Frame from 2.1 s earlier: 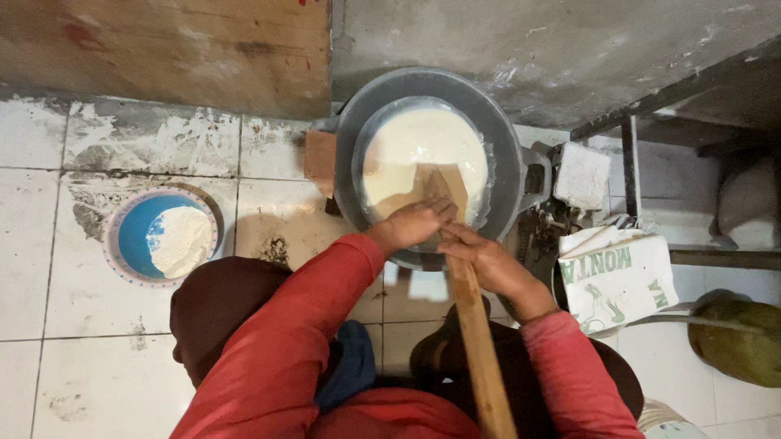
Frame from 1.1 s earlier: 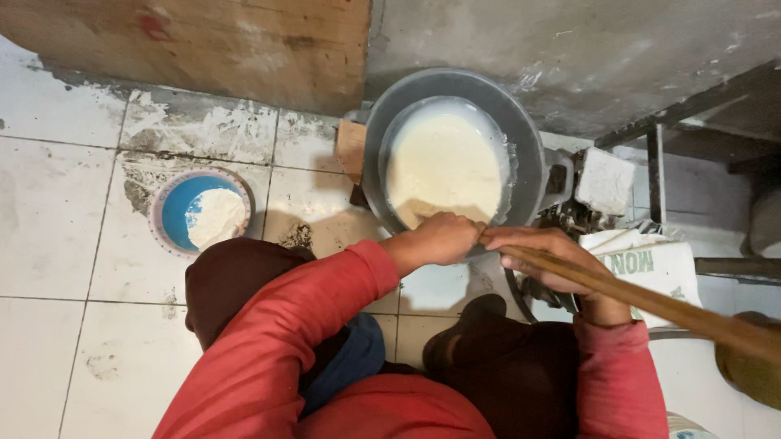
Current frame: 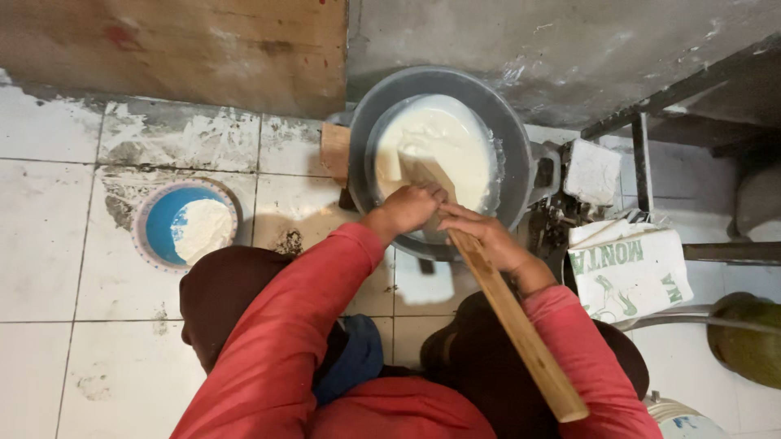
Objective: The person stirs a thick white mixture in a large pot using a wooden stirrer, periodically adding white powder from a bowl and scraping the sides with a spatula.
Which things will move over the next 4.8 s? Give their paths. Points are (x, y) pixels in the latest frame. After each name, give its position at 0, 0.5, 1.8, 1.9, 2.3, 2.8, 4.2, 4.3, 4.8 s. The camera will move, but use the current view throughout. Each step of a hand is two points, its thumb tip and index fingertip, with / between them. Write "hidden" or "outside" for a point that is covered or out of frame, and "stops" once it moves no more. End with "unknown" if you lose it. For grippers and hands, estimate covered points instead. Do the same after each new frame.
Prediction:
long wooden stirring paddle: (491, 280) (564, 285) (503, 288) (510, 284) (573, 270) (500, 298) (616, 219) (614, 217) (549, 220)
left hand: (424, 213)/(439, 200) (454, 244)/(471, 241) (436, 218)/(441, 208) (437, 220)/(444, 213) (459, 238)/(474, 224) (445, 238)/(451, 223) (327, 131)/(324, 132) (327, 130)/(323, 128) (330, 132)/(328, 133)
right hand: (457, 248)/(438, 229) (484, 266)/(462, 247) (454, 251)/(441, 231) (462, 243)/(443, 238) (495, 262)/(478, 245) (468, 276)/(451, 253) (575, 231)/(563, 205) (565, 224)/(552, 197) (509, 219)/(491, 188)

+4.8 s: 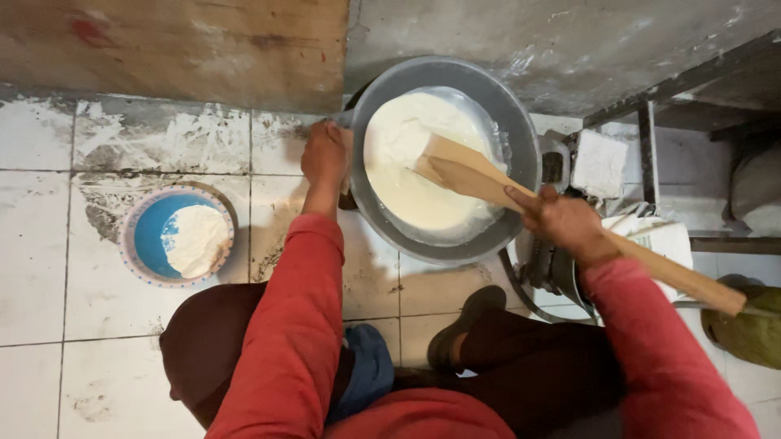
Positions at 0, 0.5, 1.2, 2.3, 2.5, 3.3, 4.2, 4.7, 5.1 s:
long wooden stirring paddle: (567, 221) (642, 251) (483, 265) (645, 267) (641, 263) (579, 252) (631, 225) (620, 142) (588, 127)
right hand: (525, 219)/(507, 187) (576, 261)/(566, 229) (454, 244)/(464, 216) (583, 266)/(571, 241) (579, 255)/(564, 233) (531, 232)/(496, 205) (593, 214)/(570, 191) (566, 150)/(543, 136) (539, 147)/(497, 140)

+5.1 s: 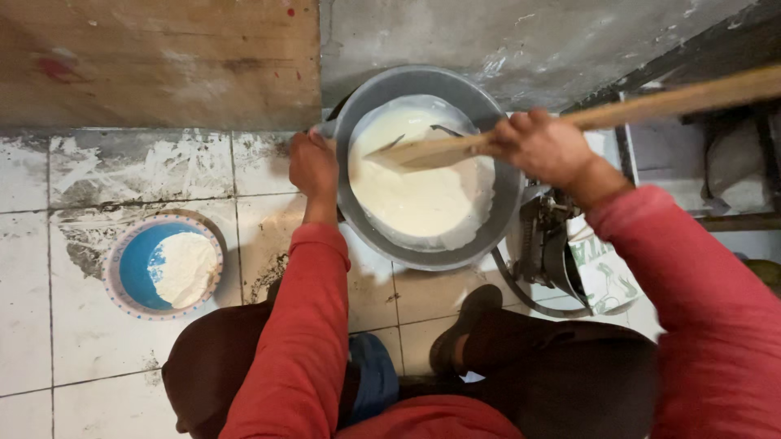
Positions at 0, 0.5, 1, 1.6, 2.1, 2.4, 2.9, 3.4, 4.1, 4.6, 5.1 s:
long wooden stirring paddle: (561, 124) (629, 215) (581, 276) (603, 239) (618, 250) (570, 263) (590, 246) (628, 234) (524, 265) (633, 231) (597, 244)
right hand: (516, 148)/(476, 145) (576, 231)/(572, 207) (517, 259)/(506, 228) (544, 228)/(525, 196) (558, 242)/(546, 225) (517, 245)/(506, 213) (536, 229)/(502, 203) (557, 255)/(542, 228) (480, 236)/(476, 209) (592, 229)/(564, 212) (522, 221)/(517, 199)

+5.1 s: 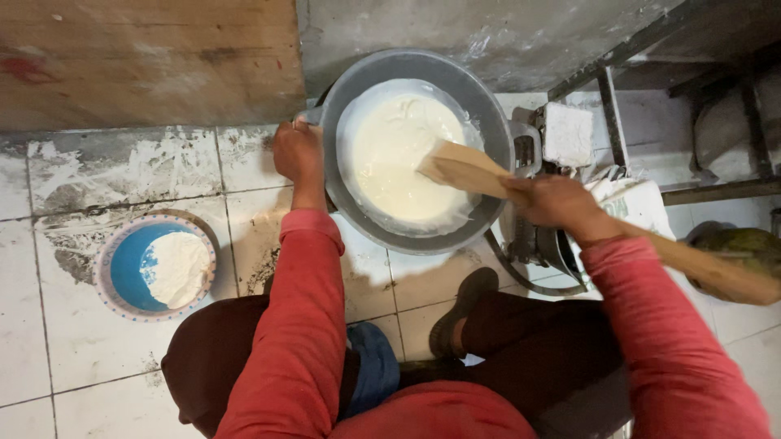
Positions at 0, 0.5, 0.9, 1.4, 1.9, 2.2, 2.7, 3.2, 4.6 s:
long wooden stirring paddle: (586, 218) (561, 228) (628, 203) (581, 234) (549, 215) (596, 208) (610, 163) (575, 56) (554, 225)
right hand: (511, 201)/(506, 180) (509, 215)/(475, 194) (568, 217)/(554, 192) (509, 212)/(502, 190) (507, 205)/(477, 190) (573, 205)/(534, 185) (572, 167)/(551, 144) (542, 89)/(520, 77) (505, 206)/(486, 187)

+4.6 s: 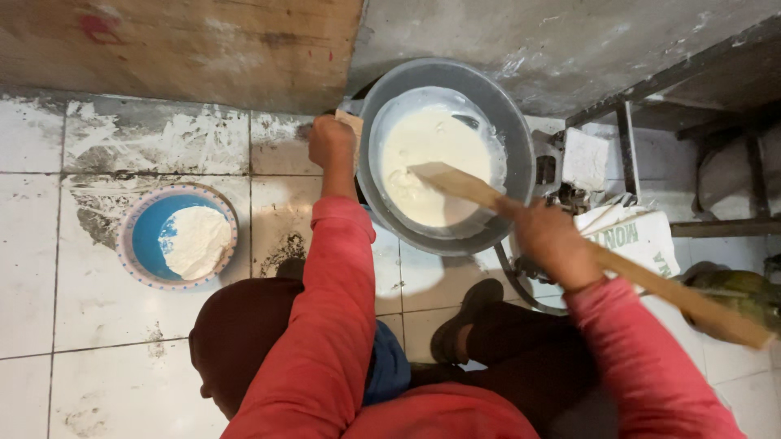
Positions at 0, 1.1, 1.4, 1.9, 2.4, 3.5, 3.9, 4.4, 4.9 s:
long wooden stirring paddle: (574, 244) (604, 257) (585, 266) (599, 278) (600, 251) (593, 238) (595, 252) (594, 236) (586, 234)
right hand: (528, 220)/(510, 200) (574, 248)/(544, 217) (535, 243)/(513, 213) (555, 260)/(521, 235) (565, 249)/(543, 215) (533, 231)/(511, 201) (539, 239)/(507, 210) (564, 228)/(529, 197) (539, 215)/(514, 190)

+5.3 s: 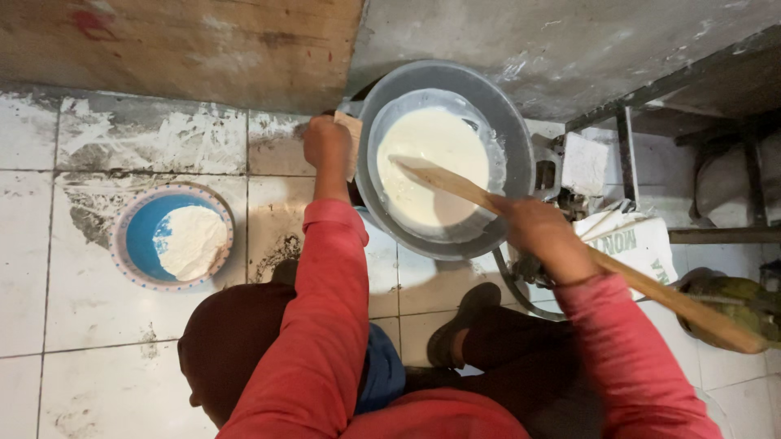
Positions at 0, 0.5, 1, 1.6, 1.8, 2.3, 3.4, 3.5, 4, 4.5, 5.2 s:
long wooden stirring paddle: (565, 243) (582, 248) (586, 250) (587, 243) (613, 237) (636, 212) (635, 210) (641, 213) (593, 258) (621, 233) (539, 269)
right hand: (512, 218)/(492, 193) (546, 241)/(514, 210) (552, 244)/(525, 214) (545, 242)/(538, 220) (594, 246)/(574, 210) (597, 201)/(601, 216) (586, 221)/(584, 182) (596, 222)/(593, 188) (523, 234)/(529, 205) (568, 234)/(573, 196) (494, 245)/(504, 224)

